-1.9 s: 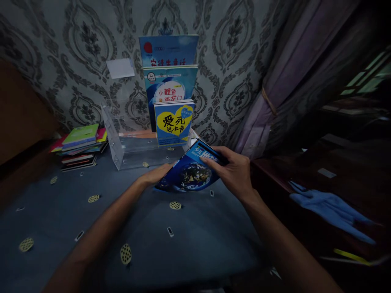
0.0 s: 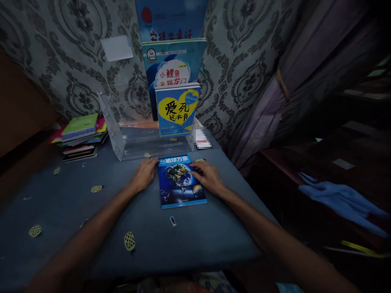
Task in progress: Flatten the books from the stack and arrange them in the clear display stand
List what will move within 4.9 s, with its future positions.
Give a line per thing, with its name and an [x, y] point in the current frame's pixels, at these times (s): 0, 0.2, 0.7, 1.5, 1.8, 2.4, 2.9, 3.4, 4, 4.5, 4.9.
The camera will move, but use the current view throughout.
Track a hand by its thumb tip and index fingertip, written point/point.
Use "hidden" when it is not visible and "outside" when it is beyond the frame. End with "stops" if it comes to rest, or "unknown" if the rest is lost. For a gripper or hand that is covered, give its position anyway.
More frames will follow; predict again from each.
left hand: [153, 167]/[161, 163] [155, 166]/[162, 163] [157, 166]/[164, 161] [160, 164]/[163, 163] [160, 164]/[163, 162] [163, 166]/[166, 162] [175, 164]/[179, 160] [184, 160]/[191, 157] [187, 162]/[192, 159] [187, 166]/[192, 164] [187, 169]/[193, 166]
right hand: [192, 172]/[187, 166] [190, 168]/[186, 165] [161, 172]/[157, 164] [180, 166]/[179, 158] [180, 165]/[179, 158] [181, 165]/[180, 157] [184, 164]/[180, 157] [193, 161]/[187, 152] [195, 168]/[186, 166] [196, 172]/[187, 169] [197, 173]/[189, 170]

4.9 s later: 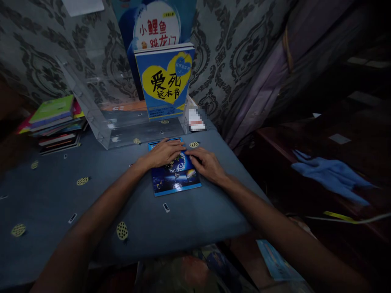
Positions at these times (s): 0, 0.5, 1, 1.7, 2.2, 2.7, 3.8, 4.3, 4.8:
left hand: [180, 153]/[186, 150] [180, 155]/[188, 153] [182, 160]/[189, 159] [184, 171]/[194, 170] [188, 186]/[198, 184] [157, 149]/[165, 147] [148, 155]/[156, 148] [148, 153]/[157, 147] [149, 163]/[158, 162]
right hand: [190, 157]/[182, 155] [192, 158]/[184, 155] [197, 167]/[188, 166] [199, 173]/[190, 169] [203, 187]/[193, 186] [191, 181]/[185, 184] [160, 195]/[150, 178] [157, 192]/[149, 179] [158, 190]/[152, 184]

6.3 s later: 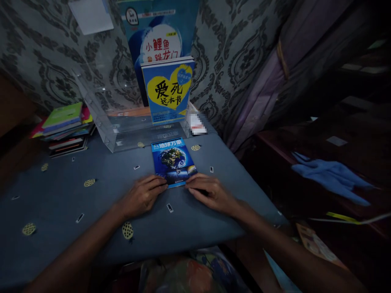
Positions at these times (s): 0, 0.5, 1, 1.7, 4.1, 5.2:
blue book with Earth cover: [173, 164] [174, 162] [174, 164] [176, 166] [169, 156] [182, 167]
left hand: [160, 191]/[171, 188] [176, 185]/[183, 180] [172, 154]/[173, 148] [168, 153]/[170, 146] [146, 133]/[157, 133] [174, 172]/[163, 151]
right hand: [189, 190]/[183, 192] [194, 181]/[189, 187] [194, 179]/[189, 184] [175, 149]/[173, 142] [177, 142]/[176, 135] [171, 175]/[184, 143]

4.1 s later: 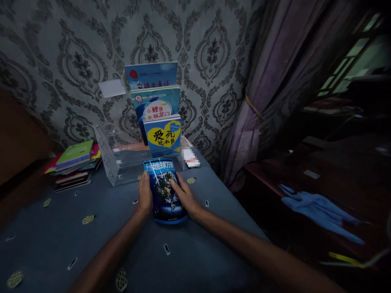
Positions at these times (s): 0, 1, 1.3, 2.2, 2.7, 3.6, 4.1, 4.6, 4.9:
blue book with Earth cover: [164, 190] [175, 202] [173, 199] [165, 201] [164, 198] [160, 182] [157, 180] [156, 168] [159, 157]
left hand: [145, 170]/[155, 169] [168, 208]/[159, 187] [168, 205]/[157, 188] [165, 205]/[154, 187] [164, 201]/[152, 189] [153, 187]/[143, 178] [150, 193]/[143, 179] [151, 180]/[145, 172] [152, 166]/[147, 161]
right hand: [171, 178]/[171, 170] [166, 211]/[176, 180] [167, 210]/[179, 178] [167, 208]/[179, 176] [166, 206]/[178, 176] [174, 185]/[176, 170] [176, 181]/[173, 169] [175, 171]/[171, 161] [178, 156]/[174, 151]

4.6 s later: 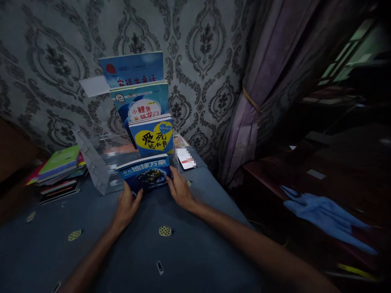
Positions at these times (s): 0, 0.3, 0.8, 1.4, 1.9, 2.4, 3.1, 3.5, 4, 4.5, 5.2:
blue book with Earth cover: [146, 175] [149, 162] [159, 144] [159, 148] [156, 150] [157, 153] [158, 156] stops
left hand: [141, 188]/[135, 179] [143, 172]/[137, 167] [146, 158]/[140, 150] [148, 162]/[141, 154] [148, 162]/[139, 158] [146, 162]/[138, 155] [145, 161]/[138, 156] [144, 162]/[140, 158] [145, 162]/[139, 158] [146, 161]/[136, 153] [143, 158]/[131, 149]
right hand: [167, 177]/[163, 166] [170, 161]/[165, 155] [174, 144]/[172, 140] [173, 151]/[171, 144] [173, 153]/[172, 148] [173, 152]/[172, 150] [175, 150]/[170, 146] [175, 150]/[169, 148] [175, 150]/[169, 146] [175, 148]/[170, 144] [178, 143]/[175, 138]

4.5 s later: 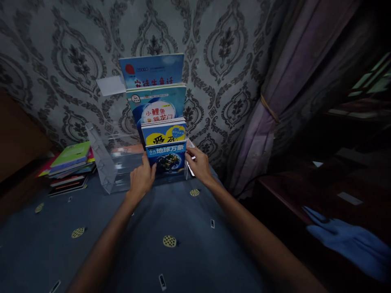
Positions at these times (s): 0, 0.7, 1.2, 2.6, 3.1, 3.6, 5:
left hand: [154, 164]/[145, 155] [152, 161]/[141, 150] [151, 161]/[143, 150] [152, 162]/[146, 152] [153, 160]/[145, 150] [99, 148]/[98, 144] unknown
right hand: [186, 154]/[181, 149] [190, 148]/[186, 143] [189, 147]/[184, 151] [191, 143]/[188, 152] [199, 138]/[191, 144] [151, 190]/[151, 197] [142, 217]/[147, 220]

